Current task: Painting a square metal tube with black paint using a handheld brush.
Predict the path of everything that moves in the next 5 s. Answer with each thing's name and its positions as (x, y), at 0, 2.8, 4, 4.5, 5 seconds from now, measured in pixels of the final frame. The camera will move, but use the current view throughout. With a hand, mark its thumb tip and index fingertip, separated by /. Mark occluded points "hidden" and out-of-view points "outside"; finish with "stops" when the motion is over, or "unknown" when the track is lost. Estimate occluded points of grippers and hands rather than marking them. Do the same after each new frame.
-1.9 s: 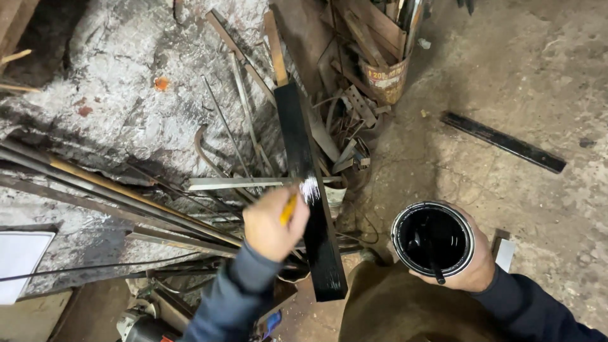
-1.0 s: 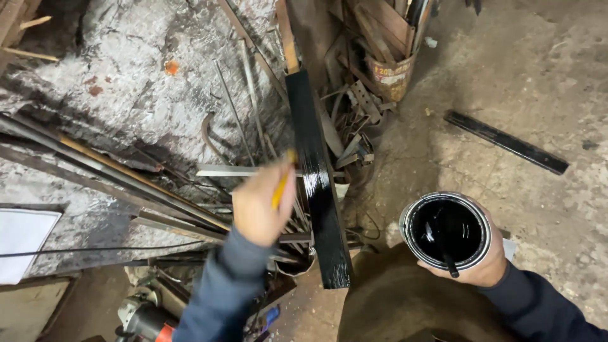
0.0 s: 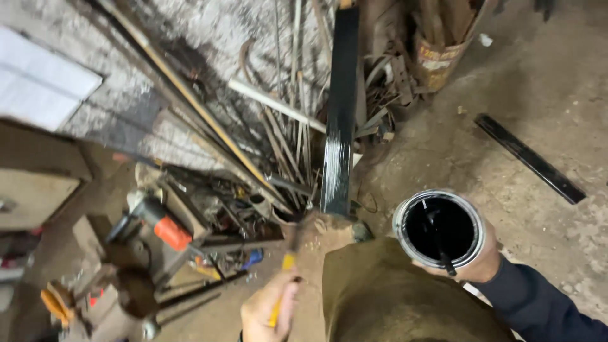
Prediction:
yellow-handled paintbrush: (287, 268) hidden (236, 271) (247, 270) (243, 275)
open can of black paint: (440, 229) hidden (281, 282) (318, 294) (292, 293)
square metal tube: (341, 112) (358, 106) (335, 113) stops
right hand: (419, 262)/(436, 201) (378, 178)/(383, 189) (360, 274)/(370, 235) (304, 312)/(305, 267) (294, 309)/(301, 263)

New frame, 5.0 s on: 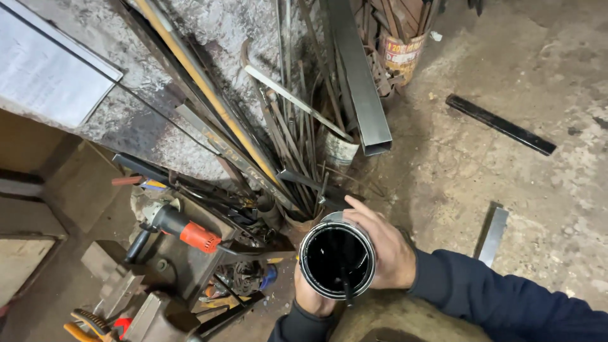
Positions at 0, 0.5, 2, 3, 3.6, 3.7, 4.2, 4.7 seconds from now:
yellow-handled paintbrush: (277, 259) (280, 253) (393, 187) (326, 188) (299, 144) (304, 154) (351, 186) (315, 120)
open can of black paint: (337, 259) (354, 256) (407, 211) (409, 160) (434, 131) (442, 123) (445, 135) (453, 157)
left hand: (309, 247)/(325, 235) (300, 241)/(314, 240) (404, 189)/(392, 177) (284, 201)/(302, 189) (259, 157)/(285, 143) (277, 168)/(293, 159) (362, 188)/(351, 184) (320, 102)/(311, 119)
right hand: (345, 272)/(350, 213) (353, 280)/(353, 205) (396, 232)/(407, 166) (396, 184)/(409, 119) (433, 150)/(417, 108) (436, 148)/(420, 108) (432, 170)/(427, 126) (425, 194)/(429, 145)

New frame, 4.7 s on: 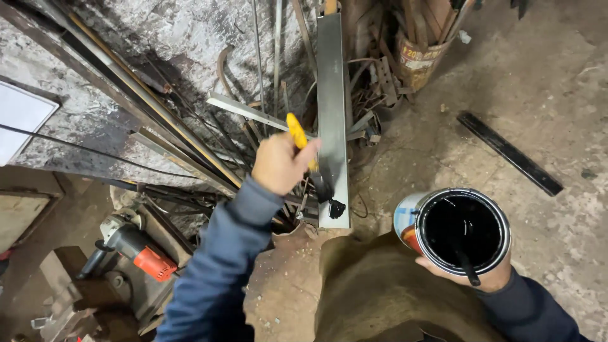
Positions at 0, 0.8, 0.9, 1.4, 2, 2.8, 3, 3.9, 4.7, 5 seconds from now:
yellow-handled paintbrush: (310, 160) (328, 287) (327, 266) (338, 265) (340, 234) (341, 218) (333, 243) (324, 250) (339, 234) (334, 215)
left hand: (316, 142)/(306, 155) (335, 281)/(330, 274) (335, 278)/(328, 268) (346, 270)/(338, 258) (349, 247)/(340, 235) (350, 232)/(343, 220) (341, 240)/(337, 230) (331, 251)/(325, 239) (348, 232)/(341, 222) (340, 219)/(335, 207)

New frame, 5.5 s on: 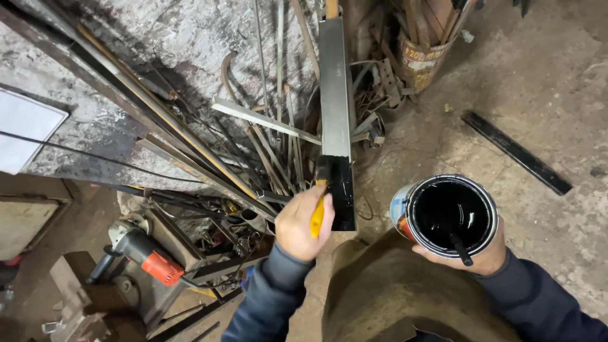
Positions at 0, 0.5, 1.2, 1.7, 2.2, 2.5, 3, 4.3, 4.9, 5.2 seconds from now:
yellow-handled paintbrush: (320, 195) (317, 221) (329, 199) (316, 280) (390, 267) (404, 246) (405, 231) (276, 224) (310, 199) (313, 216)
open can of black paint: (450, 217) (452, 216) (452, 221) (443, 216) (410, 243) (412, 245) (413, 244) (406, 221) (417, 210) (420, 209)
left hand: (329, 203)/(323, 191) (324, 222)/(319, 212) (337, 207)/(331, 192) (321, 302)/(312, 288) (399, 272)/(391, 256) (417, 248)/(405, 236) (417, 232)/(405, 223) (262, 229)/(263, 229) (318, 197)/(312, 187) (321, 210)/(315, 200)
right hand: (420, 250)/(436, 195) (418, 249)/(435, 192) (416, 253)/(431, 198) (414, 249)/(422, 200) (394, 266)/(422, 205) (398, 259)/(418, 210) (398, 265)/(426, 205) (397, 245)/(418, 187) (406, 238)/(426, 179) (407, 234)/(423, 181)

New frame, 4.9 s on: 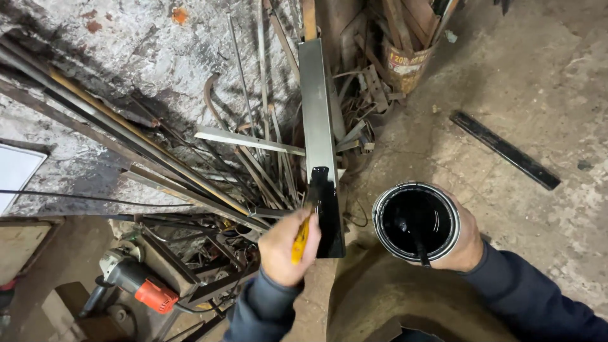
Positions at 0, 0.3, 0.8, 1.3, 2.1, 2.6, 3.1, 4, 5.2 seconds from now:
yellow-handled paintbrush: (307, 219) (311, 236) (304, 231) (314, 205) (319, 187) (318, 188) (301, 194) (310, 310) (299, 165)
open can of black paint: (415, 222) (419, 221) (415, 220) (419, 220) (421, 218) (426, 216) (422, 215) (411, 212) (429, 220)
left hand: (315, 216)/(309, 206) (319, 229)/(312, 219) (311, 224)/(307, 217) (322, 203)/(317, 195) (328, 193)/(319, 189) (323, 192)/(317, 186) (309, 192)/(304, 184) (305, 306)/(304, 308) (305, 167)/(300, 158)

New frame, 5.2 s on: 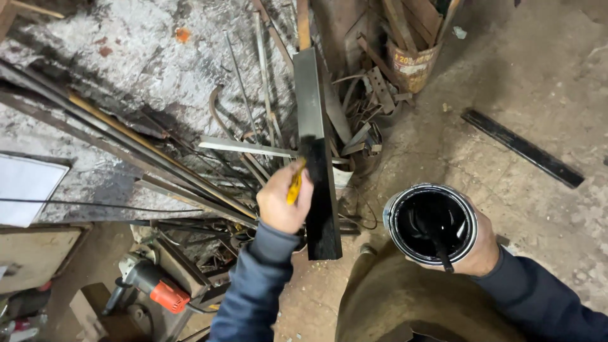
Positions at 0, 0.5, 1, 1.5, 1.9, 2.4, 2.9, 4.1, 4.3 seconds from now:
yellow-handled paintbrush: (300, 171) (301, 190) (310, 272) (307, 211) (308, 240) (311, 309) (291, 325) (402, 258) (401, 257)
open can of black paint: (432, 224) (437, 223) (423, 220) (431, 232) (441, 225) (427, 229) (415, 254) (419, 262) (420, 262)
left hand: (306, 173)/(301, 164) (304, 188)/(300, 180) (316, 273)/(314, 261) (313, 212)/(308, 198) (316, 243)/(313, 239) (315, 322)/(311, 315) outside/(262, 338) (415, 259)/(401, 250) (414, 259)/(400, 250)
right hand: (414, 256)/(430, 198) (417, 255)/(430, 196) (411, 253)/(426, 193) (415, 267)/(424, 204) (420, 261)/(429, 209) (408, 265)/(414, 209) (408, 282)/(417, 212) (412, 280)/(429, 215) (411, 279)/(428, 215)

